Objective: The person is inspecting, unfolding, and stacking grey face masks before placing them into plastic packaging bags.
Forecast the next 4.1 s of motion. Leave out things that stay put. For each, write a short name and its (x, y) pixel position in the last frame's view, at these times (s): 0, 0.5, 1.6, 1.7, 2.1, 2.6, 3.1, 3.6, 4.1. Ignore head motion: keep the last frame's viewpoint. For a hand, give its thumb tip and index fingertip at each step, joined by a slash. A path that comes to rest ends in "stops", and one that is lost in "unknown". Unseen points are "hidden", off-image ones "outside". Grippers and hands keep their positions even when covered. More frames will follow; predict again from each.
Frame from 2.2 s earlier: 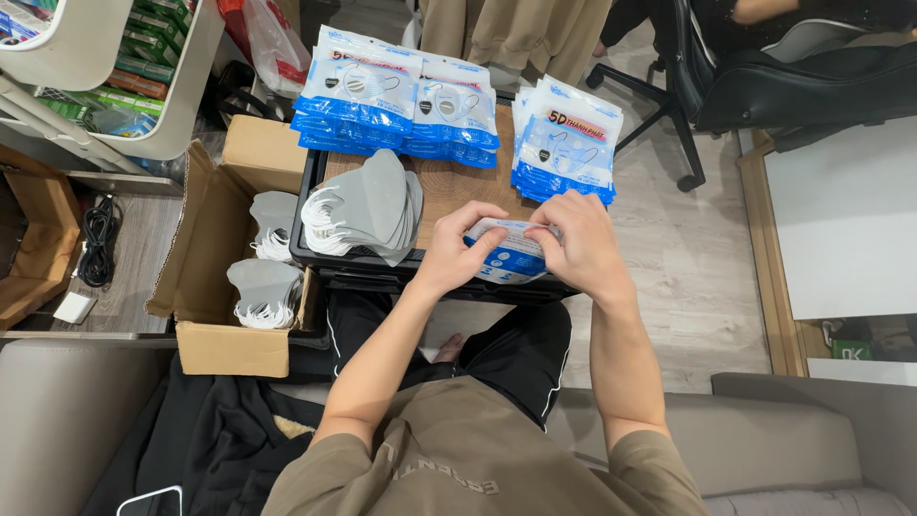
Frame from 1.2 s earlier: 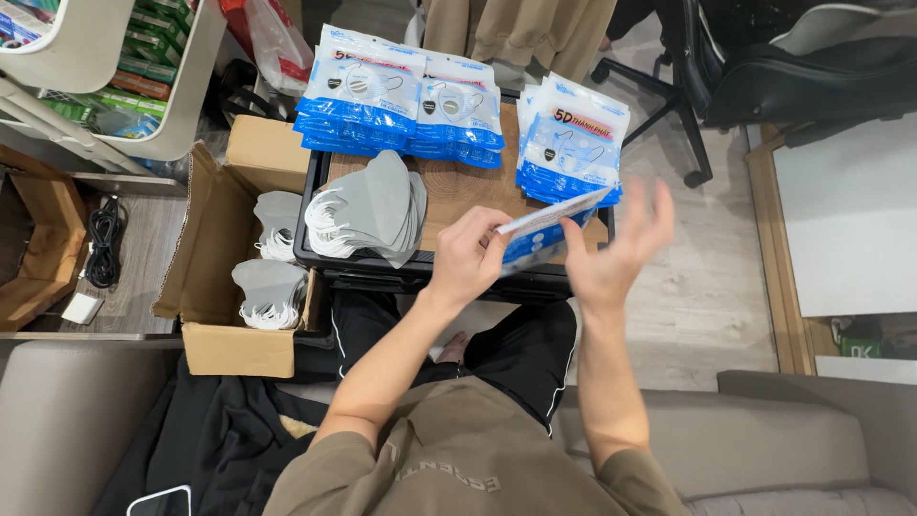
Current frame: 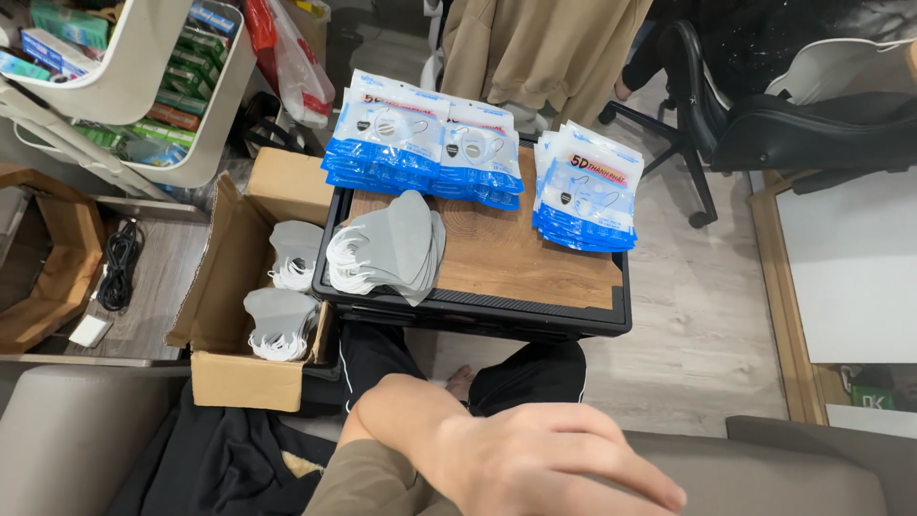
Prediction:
large pile of grey masks: (388, 248) (388, 248) (390, 244) (390, 244) (387, 244) (383, 252) (371, 254) (373, 248) (365, 248)
left hand: outside/(664, 513) outside (440, 223)/(391, 200) (436, 224)/(393, 199) (439, 226)/(396, 196) (419, 222)/(394, 201) (410, 215)/(389, 195) (429, 201)/(367, 193) (398, 198)/(359, 203)

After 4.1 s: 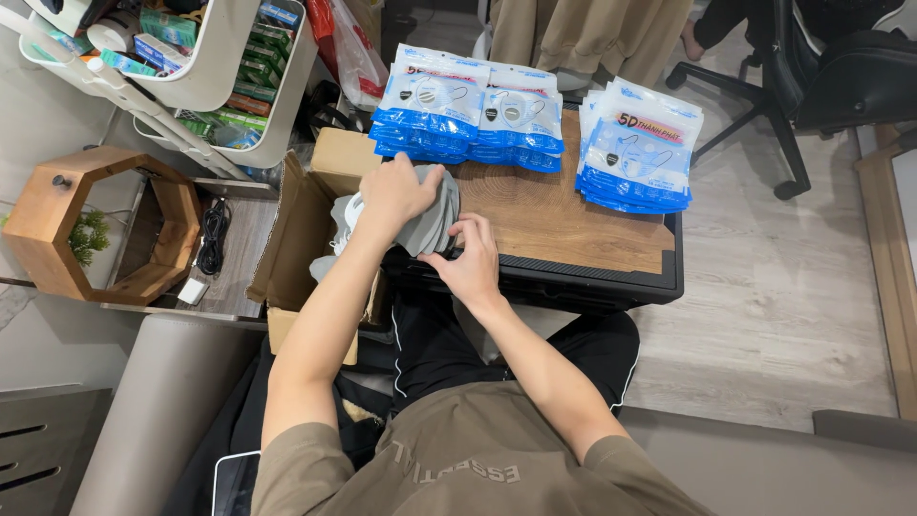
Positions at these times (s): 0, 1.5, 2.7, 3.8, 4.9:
left hand: (444, 168)/(408, 176) (469, 168)/(419, 156) (432, 218)/(408, 152) (548, 200)/(543, 193) (476, 285)/(475, 281)
right hand: (423, 257)/(454, 239) (414, 254)/(451, 221) (474, 229)/(485, 203) (572, 205)/(546, 201) (552, 216)/(548, 211)

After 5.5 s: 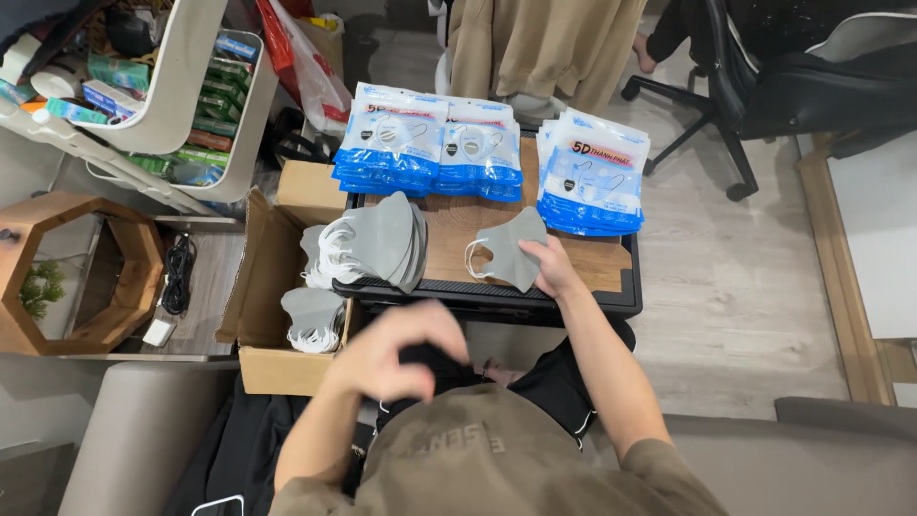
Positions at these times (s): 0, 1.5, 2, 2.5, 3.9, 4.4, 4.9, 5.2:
grey face mask: hidden (376, 228) (380, 225) (483, 250) (504, 256) hidden hidden hidden
left hand: (439, 379)/(451, 354) (372, 202)/(367, 204) (370, 199)/(369, 197) (483, 229)/(479, 223) (499, 232)/(492, 230) (382, 200)/(385, 191) (393, 213)/(376, 200) (384, 207)/(373, 200)

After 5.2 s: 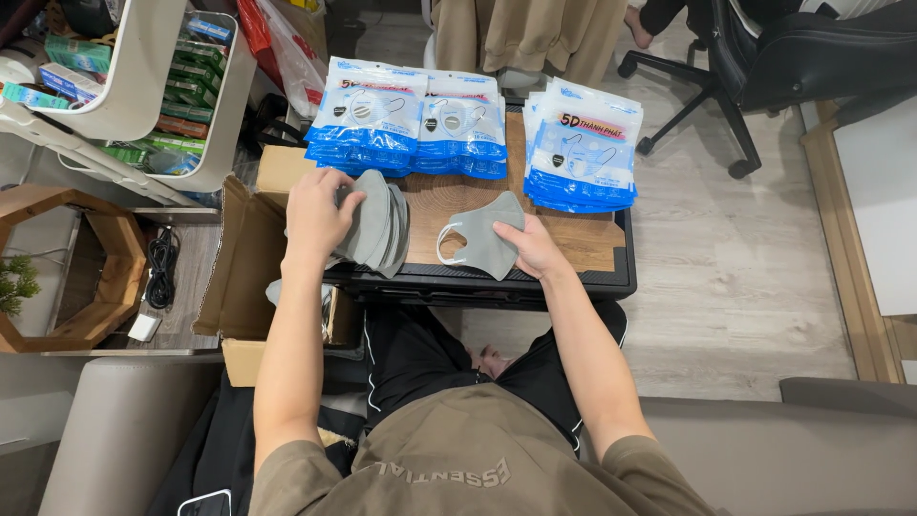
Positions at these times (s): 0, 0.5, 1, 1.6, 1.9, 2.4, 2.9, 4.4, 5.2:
grey face mask: (364, 215) (438, 228) (498, 237) (500, 237) (498, 234) hidden hidden hidden hidden
grey face mask: hidden hidden hidden hidden hidden (363, 218) (364, 215) (501, 235) hidden
left hand: (363, 192)/(351, 185) (436, 206)/(427, 195) (493, 213)/(487, 207) (499, 213)/(491, 208) (497, 209)/(482, 204) (385, 189)/(374, 170) (370, 196)/(354, 178) (504, 211)/(488, 206) (401, 187)/(396, 173)
right hand: (493, 223)/(488, 217) (494, 223)/(489, 214) (519, 201)/(494, 201) (524, 202)/(497, 199) (498, 225)/(492, 213) (497, 223)/(491, 211) (498, 223)/(491, 210) (526, 201)/(500, 197) (506, 213)/(498, 206)

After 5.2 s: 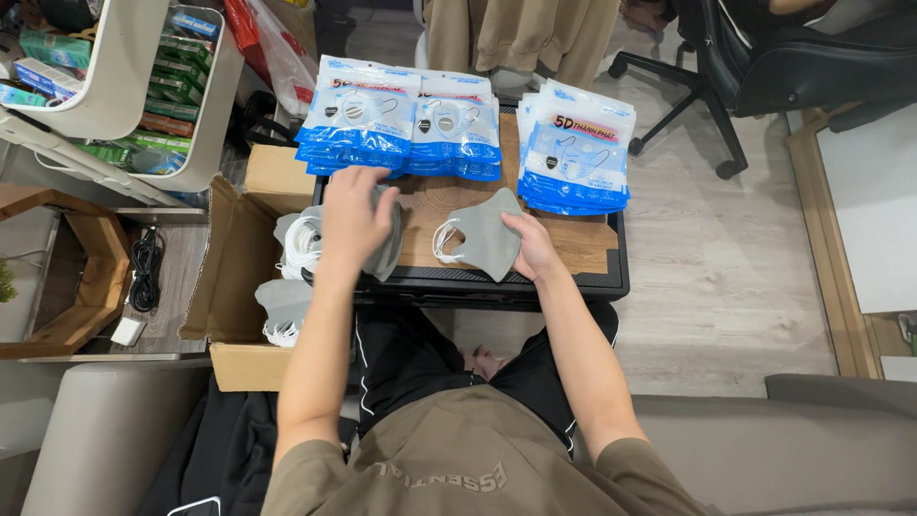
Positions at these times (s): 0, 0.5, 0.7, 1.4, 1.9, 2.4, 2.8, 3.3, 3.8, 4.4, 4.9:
grey face mask: hidden (357, 222) (359, 216) (491, 235) (498, 237) (495, 236) hidden hidden hidden hidden hidden
grey face mask: hidden hidden hidden hidden hidden hidden hidden (357, 223) (383, 206) (497, 236) (497, 236)
left hand: (395, 189)/(389, 175) (377, 203)/(340, 189) (356, 187)/(340, 184) (492, 208)/(480, 208) (500, 206)/(484, 208) (498, 205)/(480, 206) (401, 184)/(395, 181) (373, 210)/(340, 196) (379, 186)/(371, 186) (494, 210)/(483, 210) (496, 212)/(483, 209)
right hand: (500, 214)/(491, 207) (501, 213)/(492, 207) (502, 214)/(492, 207) (518, 198)/(491, 194) (518, 202)/(492, 199) (499, 219)/(490, 208) (500, 219)/(492, 208) (501, 218)/(492, 207) (503, 215)/(494, 206) (519, 203)/(492, 199) (519, 203)/(492, 198)

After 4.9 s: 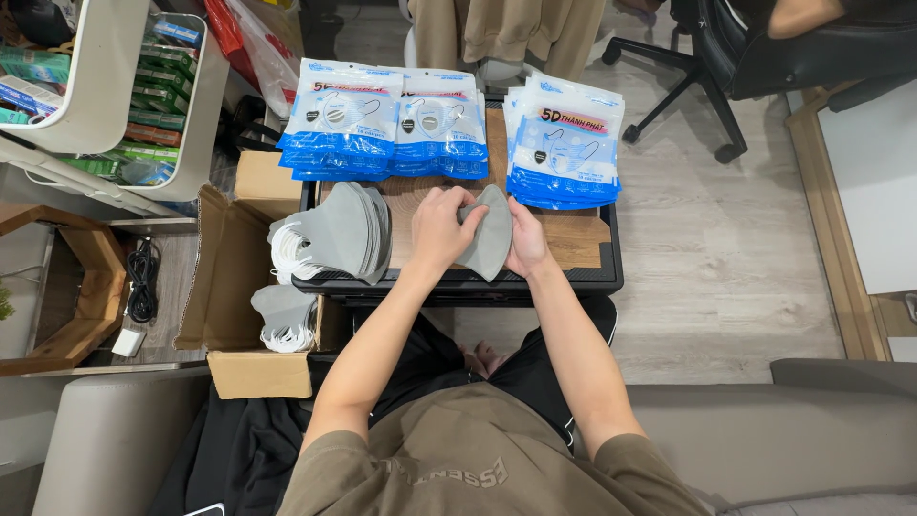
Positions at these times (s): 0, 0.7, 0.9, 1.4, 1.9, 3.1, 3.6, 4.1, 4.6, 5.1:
grey face mask: hidden hidden hidden (346, 227) (347, 218) (488, 234) hidden hidden hidden hidden
grey face mask: hidden hidden hidden hidden hidden hidden hidden (345, 227) (347, 225) (395, 228)
left hand: (485, 210)/(471, 208) (472, 201)/(449, 193) (396, 179)/(387, 181) (353, 203)/(328, 195) (339, 184)/(329, 188) (490, 198)/(474, 200) (473, 195)/(465, 193) (352, 208)/(324, 192) (346, 204)/(324, 195) (392, 197)/(387, 195)
right hand: (509, 199)/(482, 195) (488, 216)/(480, 205) (489, 216)/(481, 205) (489, 214)/(482, 203) (489, 215)/(483, 204) (508, 198)/(481, 197) (487, 220)/(480, 206) stops

